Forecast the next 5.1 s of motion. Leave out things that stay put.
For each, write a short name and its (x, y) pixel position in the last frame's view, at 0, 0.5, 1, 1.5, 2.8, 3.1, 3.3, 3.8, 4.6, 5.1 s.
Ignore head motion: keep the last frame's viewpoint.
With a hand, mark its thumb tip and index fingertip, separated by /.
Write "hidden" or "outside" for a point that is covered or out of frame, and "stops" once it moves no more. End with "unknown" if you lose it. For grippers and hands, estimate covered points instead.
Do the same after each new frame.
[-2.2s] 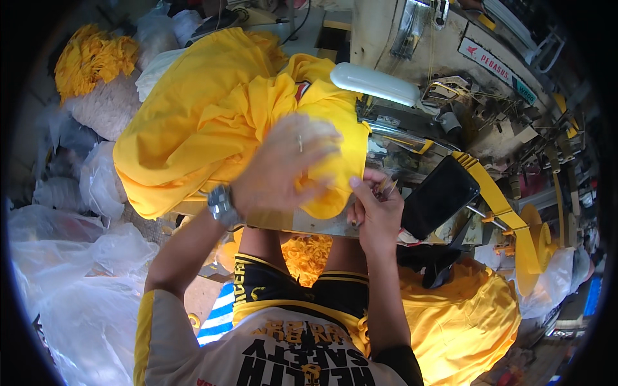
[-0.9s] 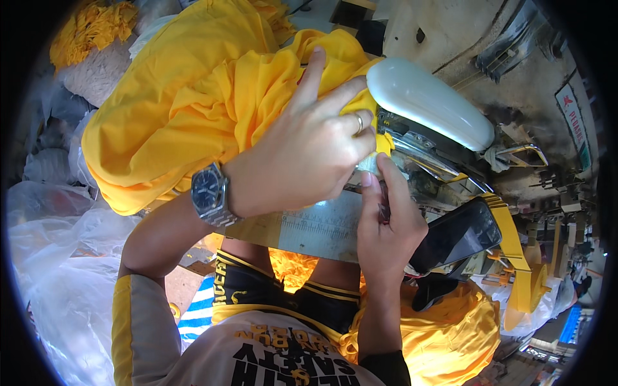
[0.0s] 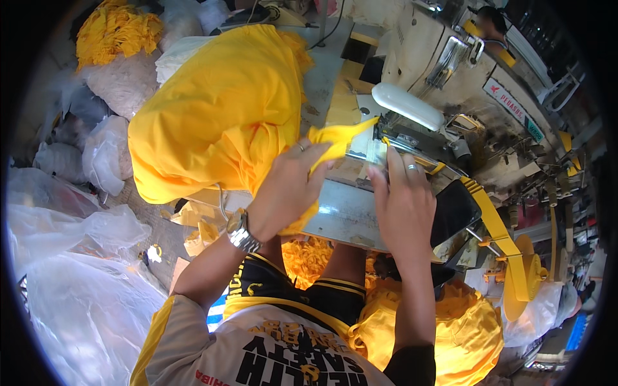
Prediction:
yellow Dickies sleeveless shirt: (246, 145) (254, 207) (231, 199) (206, 187) (216, 162) (244, 126) (292, 172) (295, 181) (303, 161) (311, 170)
left hand: (334, 170)/(332, 145) (382, 363)/(403, 345) (158, 143)/(156, 142) (198, 223)/(196, 221) (91, 20)/(97, 11) unknown
right hand: (373, 171)/(390, 167) (323, 238)/(317, 231) (342, 263)/(338, 245) (245, 152)/(251, 145) (351, 220)/(359, 206) (339, 274)/(338, 263) (354, 324)/(359, 312) (349, 204)/(350, 214) (374, 220)/(365, 228) (369, 198)/(364, 211)

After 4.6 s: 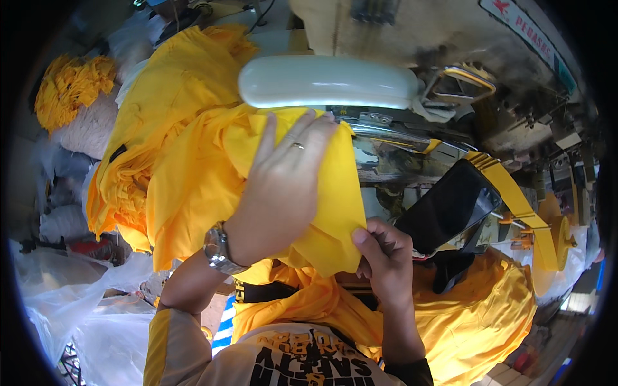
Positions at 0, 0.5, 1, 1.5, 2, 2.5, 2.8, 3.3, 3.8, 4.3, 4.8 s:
yellow Dickies sleeveless shirt: (237, 193) (266, 186) (238, 190) (244, 174) (252, 159) (207, 170) (202, 172) (272, 200) (258, 197) (242, 195) (252, 180)
small metal thread snips: hidden (371, 217) (375, 199) (379, 206) (369, 206) (377, 198) (382, 192) (380, 206) (378, 205) stops
left hand: (304, 164)/(334, 124) (232, 242)/(228, 232) (144, 127)/(138, 118) (124, 172)/(122, 144) (163, 67)/(162, 37) (275, 273)/(274, 261) (308, 215)/(311, 204) (240, 225)/(238, 224) (220, 220)/(202, 188) (175, 218)/(164, 190) (221, 227)/(217, 213)
right hand: (355, 230)/(348, 241) (343, 204)/(342, 220) (343, 192)/(343, 199) (342, 197)/(344, 199) (334, 198)/(339, 202) (340, 188)/(343, 193) (344, 183)/(346, 188) (344, 202)/(344, 203) (340, 200)/(342, 201) (345, 200)/(346, 202) (348, 193)/(348, 195)

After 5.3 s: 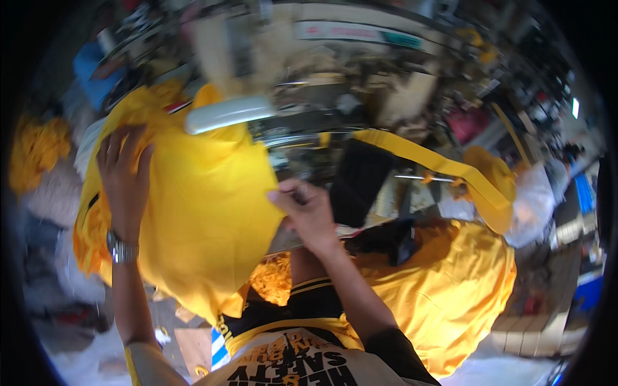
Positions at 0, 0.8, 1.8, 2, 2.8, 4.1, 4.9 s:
yellow Dickies sleeveless shirt: (203, 203) (183, 190) (177, 191) (170, 182) (157, 198) (237, 255) outside
small metal thread snips: (299, 196) (275, 214) (278, 190) (277, 192) hidden hidden hidden
left hand: (147, 148)/(143, 132) (229, 213)/(237, 193) (232, 163)/(244, 152) (232, 159)/(243, 143) (220, 191)/(208, 168) (55, 123)/(58, 112) (181, 325)/(190, 313)
right hand: (270, 193)/(271, 195) (254, 208)/(254, 193) (260, 185)/(260, 158) (262, 190)/(261, 151) (253, 191)/(259, 179) (412, 265)/(417, 248) unknown

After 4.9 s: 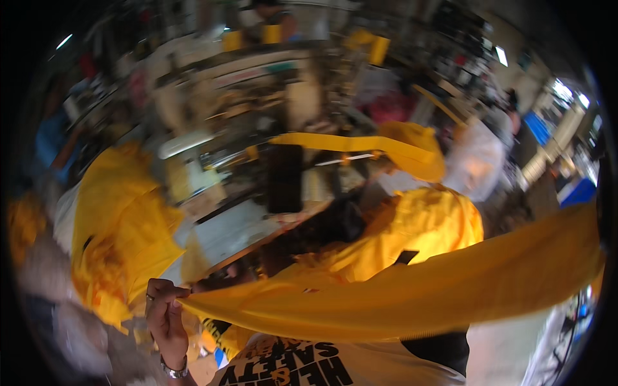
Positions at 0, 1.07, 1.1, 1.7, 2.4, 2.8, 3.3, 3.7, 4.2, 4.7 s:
yellow Dickies sleeveless shirt: (386, 294) (161, 257) (163, 252) (225, 239) (223, 220) (205, 226) (213, 226) (188, 212) (182, 194) (193, 195)
small metal thread snips: hidden hidden hidden hidden hidden (260, 190) (261, 196) (262, 199) (262, 203) (262, 198)
left hand: (184, 302)/(190, 290) (116, 169)/(115, 169) (120, 166)/(120, 165) (216, 182)/(221, 170) (199, 200)/(194, 183) (142, 240)/(138, 231) (174, 269)/(168, 263) (121, 198)/(117, 191) (123, 124)/(120, 119) (193, 196)/(181, 190)
right hand: (555, 121)/(573, 121) (192, 246)/(199, 245) (203, 249)/(211, 247) (241, 210)/(247, 215) (238, 197)/(248, 208) (241, 194)/(249, 205) (242, 200)/(247, 208) (242, 204)/(246, 208) (241, 209)/(245, 210) (240, 204)/(244, 204)

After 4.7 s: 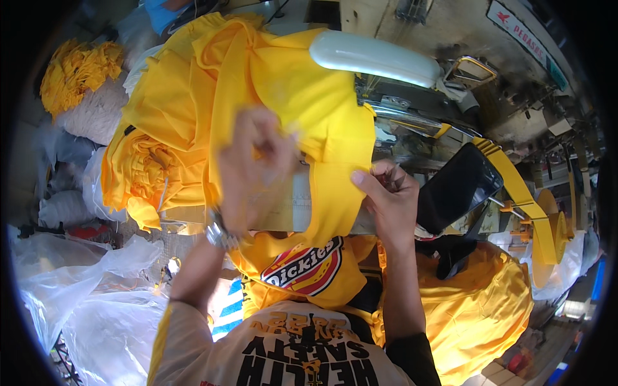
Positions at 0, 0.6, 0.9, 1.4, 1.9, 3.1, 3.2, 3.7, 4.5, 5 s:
yellow Dickies sleeveless shirt: (290, 125) (309, 155) (315, 171) (304, 175) (284, 168) (242, 154) (245, 147) (235, 139) (227, 120) (227, 158)
small metal thread snips: (390, 183) (395, 176) (389, 188) (401, 181) (398, 181) (398, 174) (393, 175) (387, 179) (369, 171) (368, 188)
left hand: (290, 130)/(273, 115) (305, 129)/(314, 112) (315, 126)/(353, 125) (293, 193)/(287, 170) (237, 191)/(235, 168) (142, 78)/(138, 68) (174, 49)/(172, 35) (329, 166)/(345, 159) (332, 110)/(340, 94) (296, 97)/(304, 79)
right hand: (355, 173)/(360, 174) (360, 161)/(367, 156) (358, 175)/(359, 178) (361, 171)/(365, 175) (360, 169)/(364, 175) (365, 162)/(363, 163) (363, 161)/(363, 162) (361, 163)/(367, 145) (349, 156)/(370, 118) (343, 195)/(363, 177)

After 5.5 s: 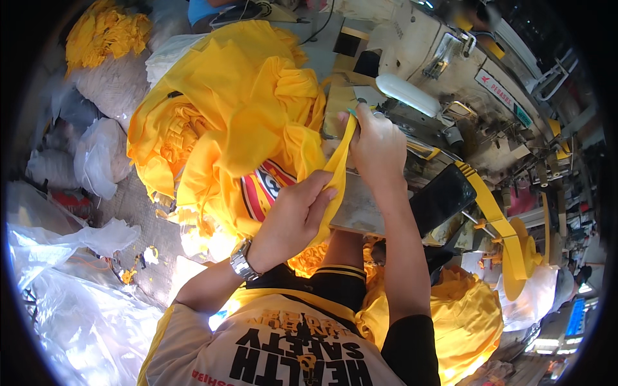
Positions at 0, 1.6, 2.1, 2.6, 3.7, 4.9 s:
yellow Dickies sleeveless shirt: (256, 154) (163, 131) (368, 136) hidden (409, 317) (409, 317)
yellow shirt with black label: (212, 72) (212, 72) (212, 72) (212, 72) (223, 96) (223, 129)
small metal thread snips: (357, 111) hidden hidden hidden hidden (329, 220)
right hand: (349, 115)/(365, 124) (429, 156)/(432, 134) unknown

